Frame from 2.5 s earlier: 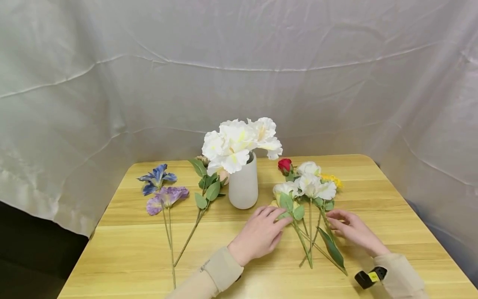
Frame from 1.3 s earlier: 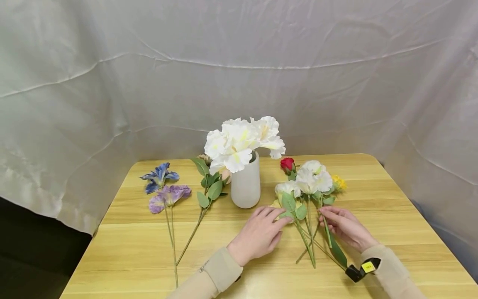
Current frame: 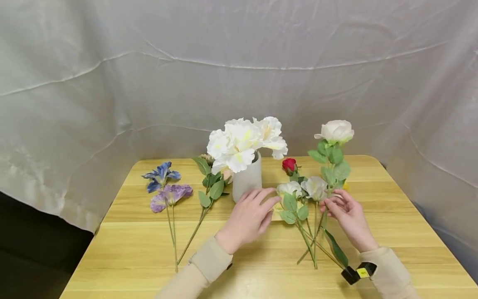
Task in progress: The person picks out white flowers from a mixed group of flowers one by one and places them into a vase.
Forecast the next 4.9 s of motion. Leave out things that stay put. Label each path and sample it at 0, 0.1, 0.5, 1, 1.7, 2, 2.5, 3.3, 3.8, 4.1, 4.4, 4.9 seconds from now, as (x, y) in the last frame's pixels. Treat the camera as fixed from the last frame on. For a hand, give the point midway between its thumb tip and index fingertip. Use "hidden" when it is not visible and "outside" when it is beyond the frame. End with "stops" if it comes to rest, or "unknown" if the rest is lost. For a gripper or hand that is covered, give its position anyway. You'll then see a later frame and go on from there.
white rose with leafy stem: (333, 162) (333, 160) (330, 150) (316, 138) (309, 113) (315, 103) (318, 98) (294, 103) (292, 124) (298, 123) (297, 127) (295, 122)
left hand: (278, 204) (277, 201) (272, 178) (251, 158) (239, 151) stops
right hand: (327, 197) (326, 196) (320, 188) (306, 180) (289, 155) (286, 144) (282, 134) (270, 141) (264, 148) (265, 151) (268, 154) (267, 149)

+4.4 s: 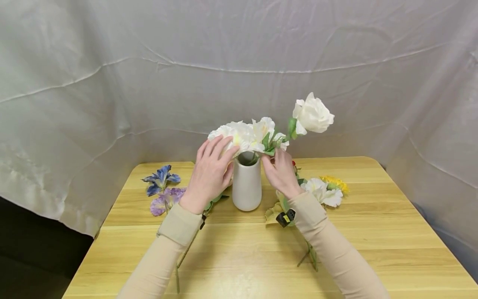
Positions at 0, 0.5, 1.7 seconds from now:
white rose with leafy stem: (295, 129) (293, 124) (280, 120)

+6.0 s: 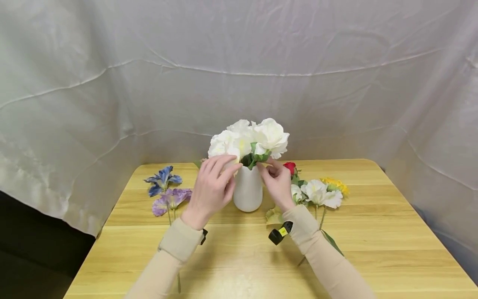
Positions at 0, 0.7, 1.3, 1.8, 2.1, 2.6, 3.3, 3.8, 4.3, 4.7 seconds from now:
yellow sunflower: (337, 187) (337, 187) (337, 187) (337, 187) (333, 186) (333, 187) (347, 189) (348, 188) stops
left hand: (238, 170) (256, 195) (284, 217) (290, 225) stops
right hand: (260, 164) (282, 181) (325, 211) (326, 218) (324, 217) (320, 215) (338, 210) (342, 208) (332, 208) (322, 216)

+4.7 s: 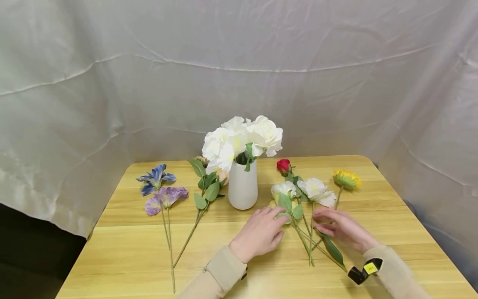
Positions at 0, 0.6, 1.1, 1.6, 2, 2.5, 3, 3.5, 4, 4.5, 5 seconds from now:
white iris: (314, 199) (315, 199) (317, 199) (322, 193) (324, 181) (325, 165) (316, 145) (302, 125) (302, 116) (275, 125) (252, 136)
pale yellow iris with long leaf: (276, 207) (271, 211) (272, 212) (269, 210) stops
left hand: (288, 225) (304, 232) (309, 238) (301, 240) (297, 238) (289, 220) (261, 189) (238, 183) (240, 187) (242, 188) (237, 186)
right hand: (317, 213) (318, 213) (322, 211) (324, 206) (327, 199) (322, 185) (307, 167) (281, 148) (273, 134) (263, 142) (253, 151)

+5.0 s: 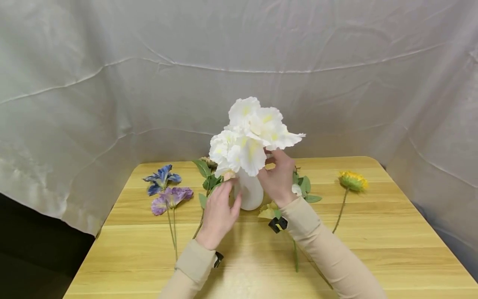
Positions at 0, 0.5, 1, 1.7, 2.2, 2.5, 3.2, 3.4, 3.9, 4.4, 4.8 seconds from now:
white iris: (255, 137) (251, 152) (249, 156) stops
white rose with leafy stem: (296, 193) (296, 193) (296, 193) (296, 193) (296, 193) (296, 193) (296, 193) (296, 193) (289, 210) stops
left hand: (241, 186) (225, 179) (220, 170) (224, 175) (245, 196) (267, 207) (288, 234) (288, 235) (285, 236) stops
right hand: (257, 152) (253, 161) (252, 163) (255, 170) (276, 184) (295, 190) (302, 225) (297, 230) (292, 233) (290, 231) (296, 227)

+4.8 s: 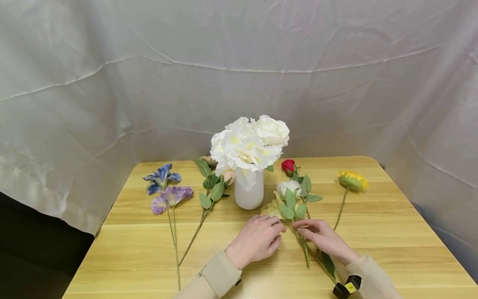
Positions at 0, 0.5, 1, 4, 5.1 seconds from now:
white rose with leafy stem: (292, 206) (293, 206) (297, 204) hidden (281, 154)
left hand: (283, 234) (286, 234) (275, 212) (251, 169) (248, 172)
right hand: (296, 226) (304, 217) (301, 217) unknown

